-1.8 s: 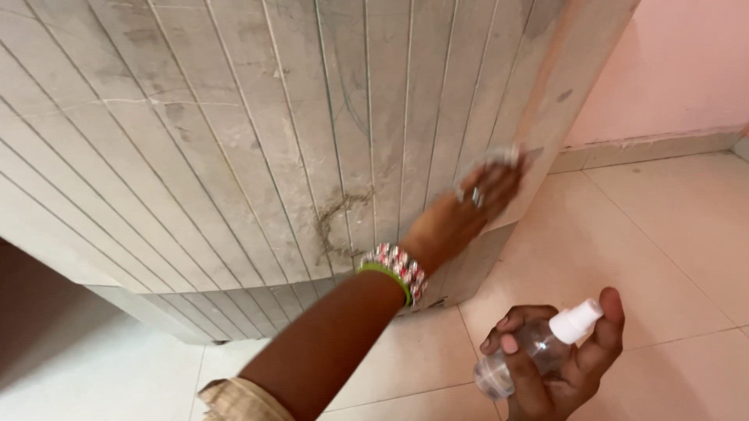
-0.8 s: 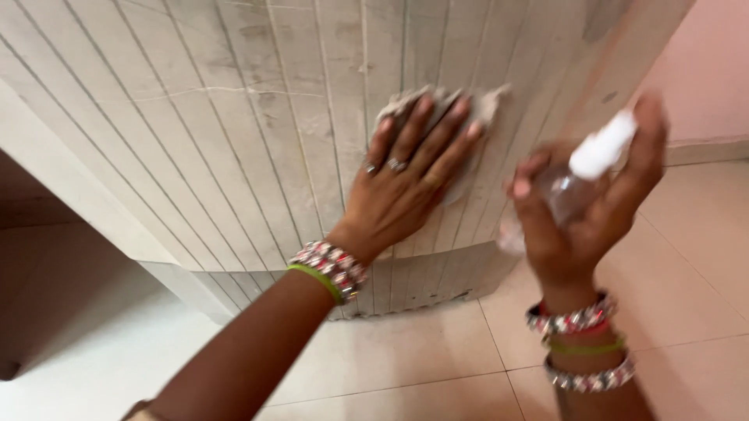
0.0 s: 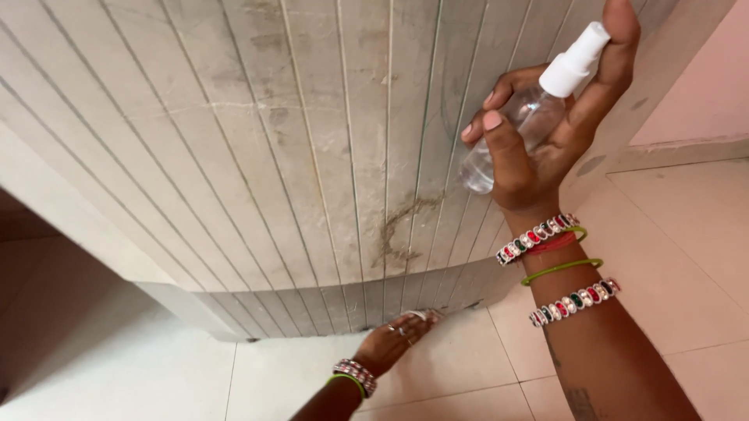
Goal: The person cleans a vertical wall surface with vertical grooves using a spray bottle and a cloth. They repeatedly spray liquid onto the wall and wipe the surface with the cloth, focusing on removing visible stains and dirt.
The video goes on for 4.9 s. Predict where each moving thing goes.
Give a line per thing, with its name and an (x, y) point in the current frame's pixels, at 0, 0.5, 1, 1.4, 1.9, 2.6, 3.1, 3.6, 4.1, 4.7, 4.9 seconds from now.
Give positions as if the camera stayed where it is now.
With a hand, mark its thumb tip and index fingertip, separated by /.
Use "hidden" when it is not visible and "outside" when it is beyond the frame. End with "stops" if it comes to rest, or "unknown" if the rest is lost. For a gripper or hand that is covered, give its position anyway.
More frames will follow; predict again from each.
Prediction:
clear spray bottle with white nozzle: (534, 113) (539, 116) (537, 125) (541, 121) (540, 129) (545, 132) (529, 155) (524, 134) (525, 124) (527, 131) (531, 131)
small grey cloth: (414, 319) (358, 215) (352, 325) (293, 287) (334, 314) (209, 264) (254, 336) (268, 331) (410, 316) (367, 322) (261, 312)
left hand: (406, 333)/(434, 318) (388, 244)/(390, 208) (344, 339)/(368, 324) (311, 301)/(314, 276) (332, 323)/(352, 311) (266, 282)/(216, 254) (254, 329)/(238, 328) (253, 328)/(254, 335) (382, 319)/(408, 307) (336, 326)/(362, 313) (266, 306)/(234, 312)
right hand: (494, 112)/(601, 44) (503, 119)/(607, 56) (507, 123)/(591, 74) (510, 122)/(582, 78) (508, 131)/(561, 94) (516, 131)/(551, 102) (525, 129)/(518, 130) (499, 126)/(515, 117) (500, 124)/(582, 85) (491, 127)/(597, 74) (491, 121)/(598, 71)

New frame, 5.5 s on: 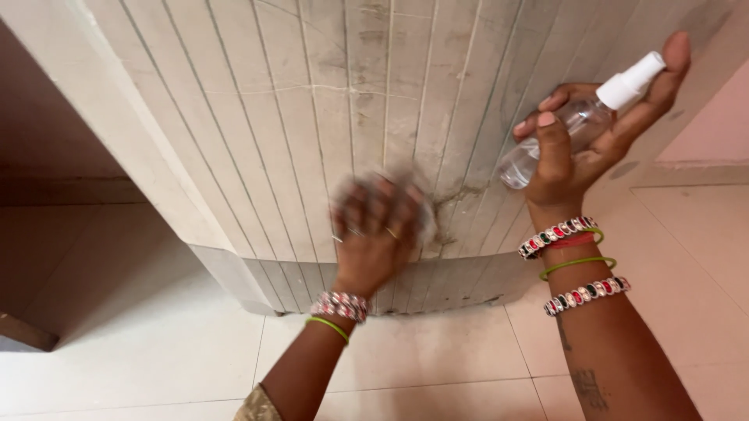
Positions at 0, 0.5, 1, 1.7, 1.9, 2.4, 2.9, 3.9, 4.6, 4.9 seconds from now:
clear spray bottle with white nozzle: (580, 123) hidden hidden hidden hidden hidden (591, 124) (529, 176) (533, 180) (526, 182)
small grey cloth: (386, 207) (297, 213) (450, 94) (485, 62) (410, 14) (183, 185) (467, 172) (220, 125) (338, 105) (186, 176)
left hand: (410, 229)/(403, 196) (339, 234)/(309, 191) (479, 152)/(488, 93) (487, 138)/(532, 72) (438, 102)/(456, 21) (257, 204)/(205, 161) (470, 219)/(497, 175) (287, 149)/(228, 101) (390, 157)/(365, 96) (239, 189)/(172, 156)

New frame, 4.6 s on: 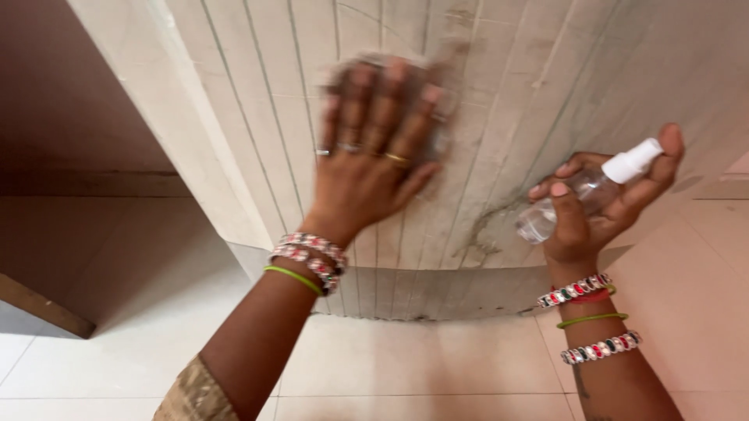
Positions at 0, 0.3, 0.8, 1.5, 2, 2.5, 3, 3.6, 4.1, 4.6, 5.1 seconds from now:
clear spray bottle with white nozzle: (588, 191) (579, 192) (582, 196) (580, 196) (579, 194) (576, 193) (583, 194) (589, 200) (637, 201) (672, 191) (682, 194)
small grey cloth: (389, 108) (228, 174) (240, 219) (266, 279) (242, 129) (348, 287) (306, 132) (406, 282) (448, 76) (495, 264) (615, 73)
left hand: (436, 162)/(419, 99) (279, 189)/(215, 154) (285, 227)/(233, 196) (294, 274)/(253, 258) (298, 158)/(237, 120) (359, 302)/(369, 278) (366, 173)/(329, 120) (406, 300)/(427, 276) (510, 124)/(489, 58) (496, 295)/(522, 264) (643, 126)/(662, 57)
right hand: (558, 179)/(664, 141) (549, 185)/(652, 154) (552, 190)/(657, 160) (552, 191)/(645, 169) (549, 185)/(654, 155) (548, 186)/(646, 154) (551, 187)/(655, 152) (558, 183)/(660, 152) (605, 185)/(709, 145) (643, 180)/(748, 137) (655, 178)/outside

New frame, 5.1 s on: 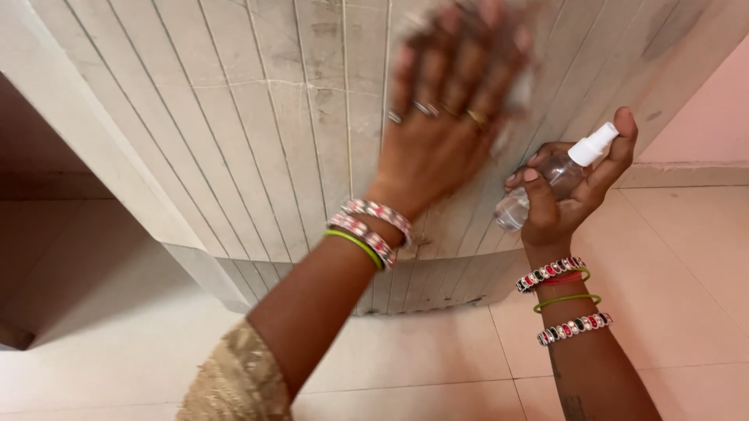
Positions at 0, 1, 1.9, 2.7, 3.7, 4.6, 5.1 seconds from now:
clear spray bottle with white nozzle: (556, 178) (558, 206) (670, 105) (640, 113) (624, 125) (608, 161) (491, 190)
small grey cloth: (468, 61) (556, 37) (540, 120) (567, 206) (241, 44) (468, 149) (178, 12)
left hand: (503, 112)/(504, 44) (570, 93)/(584, 15) (529, 171)/(568, 132) (565, 232)/(599, 203) (333, 118)/(289, 20) (473, 205)/(489, 148) (282, 86)/outside
right hand: (532, 164)/(618, 123) (537, 197)/(599, 148) (632, 109)/(726, 38) (615, 112)/(668, 42) (600, 114)/(676, 37) (584, 151)/(665, 95) (471, 176)/(541, 127)

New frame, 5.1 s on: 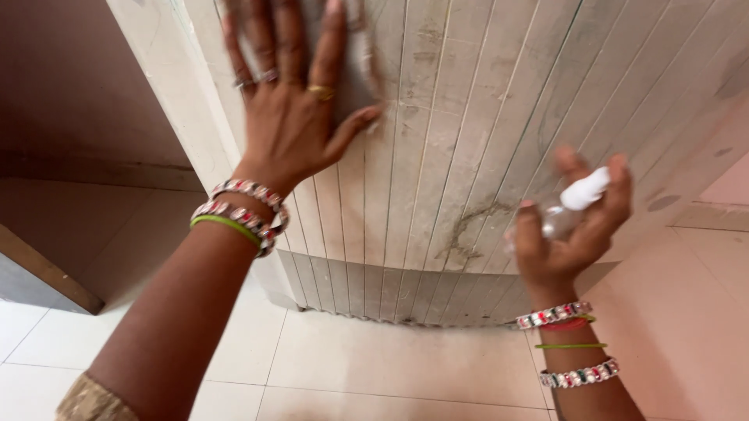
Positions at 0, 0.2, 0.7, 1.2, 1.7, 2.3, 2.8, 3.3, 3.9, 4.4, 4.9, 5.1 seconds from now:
clear spray bottle with white nozzle: (561, 214) (523, 202) (515, 214) (512, 214) (510, 217) (511, 215) (511, 214) (511, 216) (523, 216) (508, 218) stops
small grey cloth: (316, 41) (436, 32) (432, 179) (273, 80) (456, 142) (333, 148) (317, 147) (265, 142) (451, 115) (248, 200) (252, 218) (247, 125)
left hand: (386, 106)/(331, 7) (478, 96)/(452, 15) (461, 214)/(458, 167) (364, 111)/(294, 46) (497, 196)/(499, 137) (386, 158)/(333, 127) (374, 174)/(328, 127) (308, 138)/(238, 117) (489, 153)/(483, 98) (276, 202)/(229, 177) (287, 217)/(235, 190) (285, 141)/(217, 109)
right hand: (540, 199)/(620, 163) (499, 198)/(562, 150) (490, 202)/(544, 174) (486, 200)/(540, 173) (488, 207)/(538, 175) (484, 203)/(539, 174) (487, 202)/(538, 174) (489, 200)/(543, 173) (500, 206)/(554, 176) (491, 203)/(545, 179) (494, 204)/(547, 179) (498, 204)/(552, 180)

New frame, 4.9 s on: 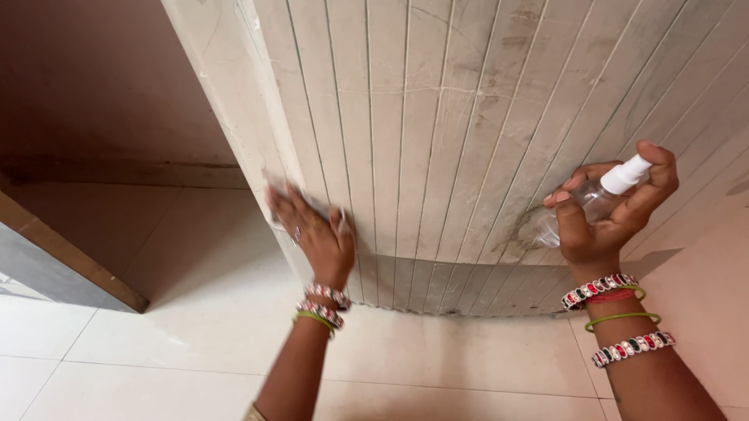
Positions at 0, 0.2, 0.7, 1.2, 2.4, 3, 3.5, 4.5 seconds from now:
clear spray bottle with white nozzle: (591, 201) (593, 200) (589, 199) (585, 202) (596, 201) (607, 199) (608, 204) (664, 267)
small grey cloth: (304, 213) (305, 117) (317, 257) (320, 181) (418, 275) (469, 128) (402, 224) (634, 198)
left hand: (337, 210)/(286, 185) (342, 131)/(276, 101) (327, 254)/(293, 239) (349, 194)/(301, 160) (433, 289)/(444, 262) (510, 159)/(492, 105) (434, 248)/(441, 211) (639, 236)/(665, 185)
right hand: (568, 185)/(634, 155) (574, 185)/(641, 155) (565, 183)/(636, 156) (564, 186)/(631, 158) (568, 186)/(639, 158) (575, 185)/(650, 157) (576, 187)/(646, 157) (687, 247)/(732, 200)

